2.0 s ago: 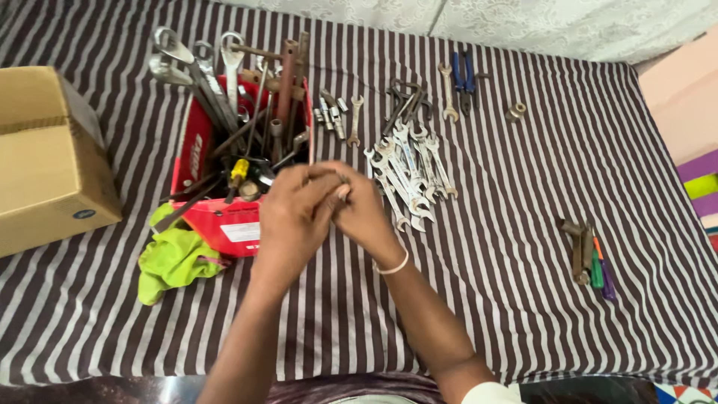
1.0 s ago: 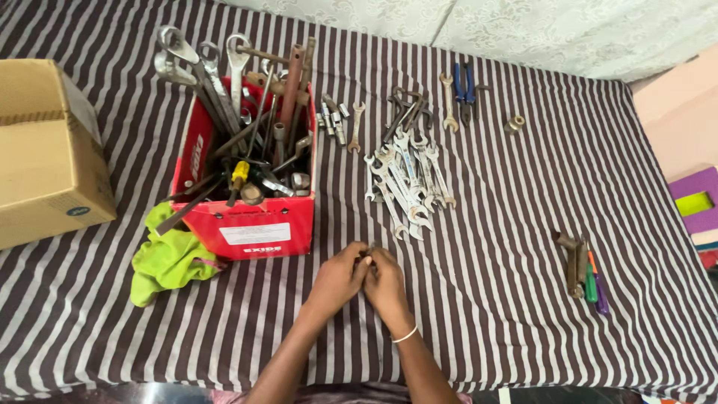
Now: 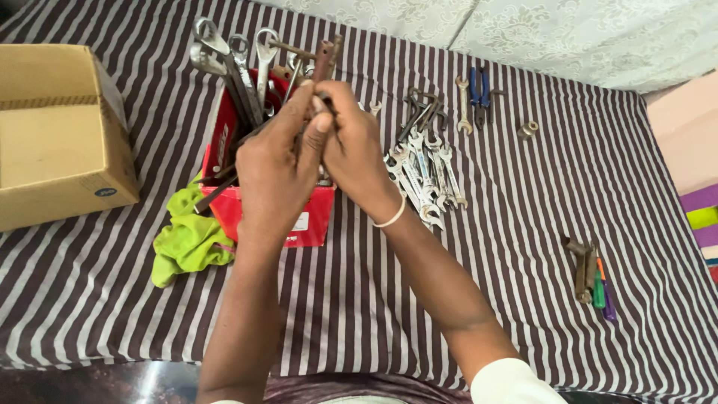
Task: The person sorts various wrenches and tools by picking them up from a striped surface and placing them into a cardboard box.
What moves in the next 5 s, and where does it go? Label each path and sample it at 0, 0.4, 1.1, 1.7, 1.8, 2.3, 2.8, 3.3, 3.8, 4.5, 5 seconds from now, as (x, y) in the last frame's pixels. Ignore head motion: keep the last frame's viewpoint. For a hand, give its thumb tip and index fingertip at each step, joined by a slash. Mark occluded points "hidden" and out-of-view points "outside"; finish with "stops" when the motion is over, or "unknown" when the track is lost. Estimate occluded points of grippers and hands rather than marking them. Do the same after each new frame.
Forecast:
bunch of screwdrivers and rusty socket tools: (592, 278) (592, 278) (592, 278) (592, 278) (592, 278) (592, 278) (592, 278) (598, 292) (583, 281) (532, 271) (471, 280)
left hand: (327, 114)/(305, 82) (263, 108)/(260, 135) (271, 114)/(264, 115) (301, 134)/(274, 109) (320, 159)/(294, 127) (313, 200)/(301, 177) (291, 208)/(277, 183) (385, 272)/(391, 260) (483, 291)/(487, 273) (472, 289)/(473, 272) (441, 286)/(448, 274)
right hand: (309, 106)/(312, 97) (253, 138)/(258, 139) (253, 143)/(262, 150) (261, 138)/(259, 114) (279, 155)/(281, 124) (310, 210)/(337, 175) (334, 235)/(353, 197) (530, 265)/(569, 258) (556, 270)/(583, 276) (512, 274)/(531, 268) (452, 277)/(472, 276)

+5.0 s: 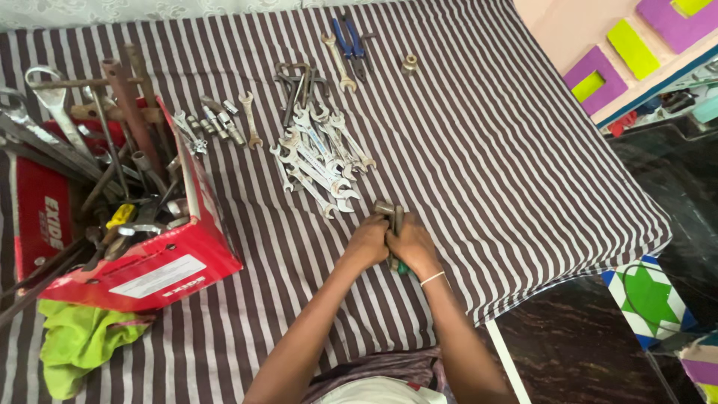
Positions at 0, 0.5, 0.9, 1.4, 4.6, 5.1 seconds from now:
open cardboard box: outside outside outside outside outside (308, 88)
bunch of screwdrivers and rusty socket tools: (395, 236) (389, 243) (384, 246) (380, 231) (373, 245) (373, 245)
left hand: (383, 243)/(386, 228) (376, 228)/(375, 220) (378, 227)/(370, 233) (367, 215)/(363, 231) outside (290, 202)/(256, 164)
right hand: (389, 231)/(408, 221) (404, 239)/(407, 235) (396, 240)/(402, 239) (366, 250)/(365, 243) (322, 289)/(334, 229) (370, 265)/(383, 223)

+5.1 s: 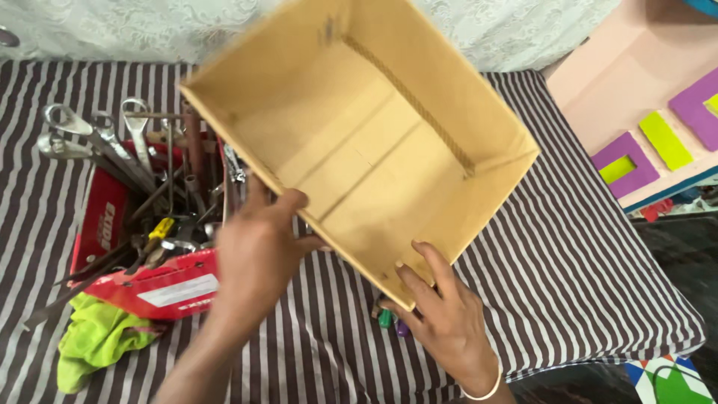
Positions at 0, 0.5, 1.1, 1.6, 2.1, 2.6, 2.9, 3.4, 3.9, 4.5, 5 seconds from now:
open cardboard box: (359, 146) (478, 193) (503, 223) stops
red Exide box of tools: (157, 233) (157, 233) (157, 233) (157, 233) (178, 223) (172, 223) (152, 247) (98, 261) (88, 254) (7, 248) (19, 221)
left hand: (326, 236)/(303, 200) (400, 258)/(384, 206) (34, 296)/(45, 287) (67, 231)/(44, 209) (117, 160)/(118, 153) (110, 171)/(121, 155) (64, 225)/(51, 200) outside (135, 339)/(84, 331) (22, 295)/outside (69, 287)/outside
right hand: (387, 305)/(405, 267) (457, 300)/(477, 295) (463, 294)/(478, 288) (424, 285)/(430, 270) (238, 308)/(262, 258) (233, 295)/(256, 251) (242, 293)/(243, 262) (212, 300)/(217, 227) (195, 304)/(214, 244) (123, 305)/(150, 254) (128, 287)/(154, 237)

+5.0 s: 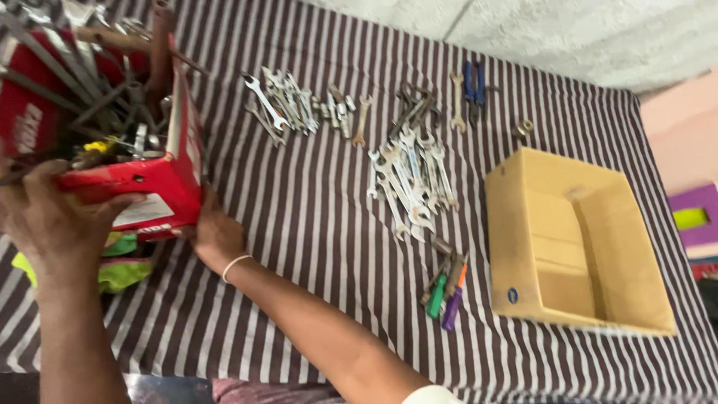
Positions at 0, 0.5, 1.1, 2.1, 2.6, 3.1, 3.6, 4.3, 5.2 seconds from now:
red Exide box of tools: (101, 140) (178, 176) stops
bunch of screwdrivers and rusty socket tools: (445, 285) (445, 285) (463, 287) (446, 266) (391, 260) (340, 210) (367, 185) stops
small silver wrench: hidden hidden hidden hidden (433, 281) (433, 281) (407, 274) (363, 230) hidden
left hand: (129, 214)/(63, 187) (197, 242)/(129, 238) (443, 276)/(434, 275) (431, 272)/(426, 272) (386, 258)/(378, 261) (338, 203)/(329, 196) (314, 195)/(306, 184) (365, 236)/(331, 186) (383, 227)/(362, 187)
right hand: (180, 226)/(210, 181) (247, 314)/(247, 288) (441, 297)/(449, 288) (427, 283)/(452, 265) (366, 281)/(390, 248) (373, 277)/(381, 249) (411, 284)/(408, 276) (408, 197)/(417, 190) (400, 205)/(416, 193)

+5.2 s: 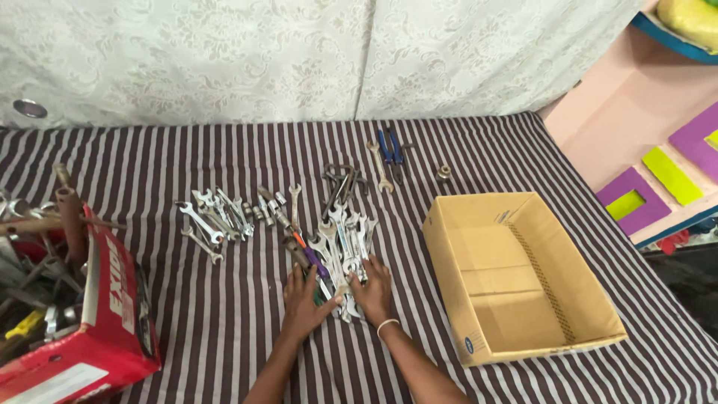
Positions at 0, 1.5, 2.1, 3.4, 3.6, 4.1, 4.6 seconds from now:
large silver open-ended wrench: hidden hidden hidden (356, 296) (364, 290) (430, 260) (476, 269)
left hand: (340, 300)/(312, 265) (342, 309)/(329, 278) (325, 303)/(326, 276) (356, 298)/(359, 293) (364, 288)/(371, 282) (426, 262)/(433, 256) (468, 276)/(477, 266)
right hand: (351, 274)/(364, 259) (356, 274)/(361, 263) (333, 296)/(346, 273) (363, 304)/(359, 301) (367, 296)/(365, 292) (432, 267)/(430, 263) (476, 273)/(476, 271)

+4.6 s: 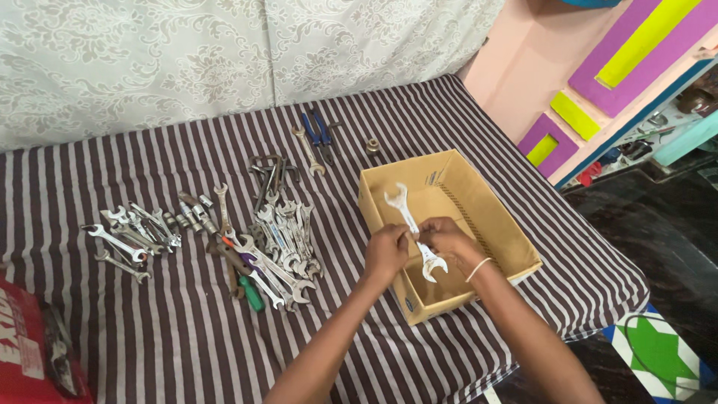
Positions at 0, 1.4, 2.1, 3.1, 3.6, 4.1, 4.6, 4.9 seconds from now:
large silver open-ended wrench: (415, 232) (414, 261) (411, 268) stops
silver open-ended wrench: hidden hidden hidden (309, 244) (320, 246) (337, 230) (402, 219) (426, 230)
left hand: (404, 239)/(410, 229) (420, 258)/(424, 246) (303, 270)/(291, 250) (309, 254)/(301, 247) (317, 250)/(318, 246) (333, 235)/(335, 228) (399, 224)/(399, 218) (415, 247)/(418, 235)
right hand: (415, 236)/(415, 234) (427, 218)/(427, 215) (310, 247)/(313, 244) (307, 252)/(311, 248) (319, 250)/(317, 247) (337, 236)/(334, 232) (402, 220)/(399, 218) (428, 232)/(427, 232)

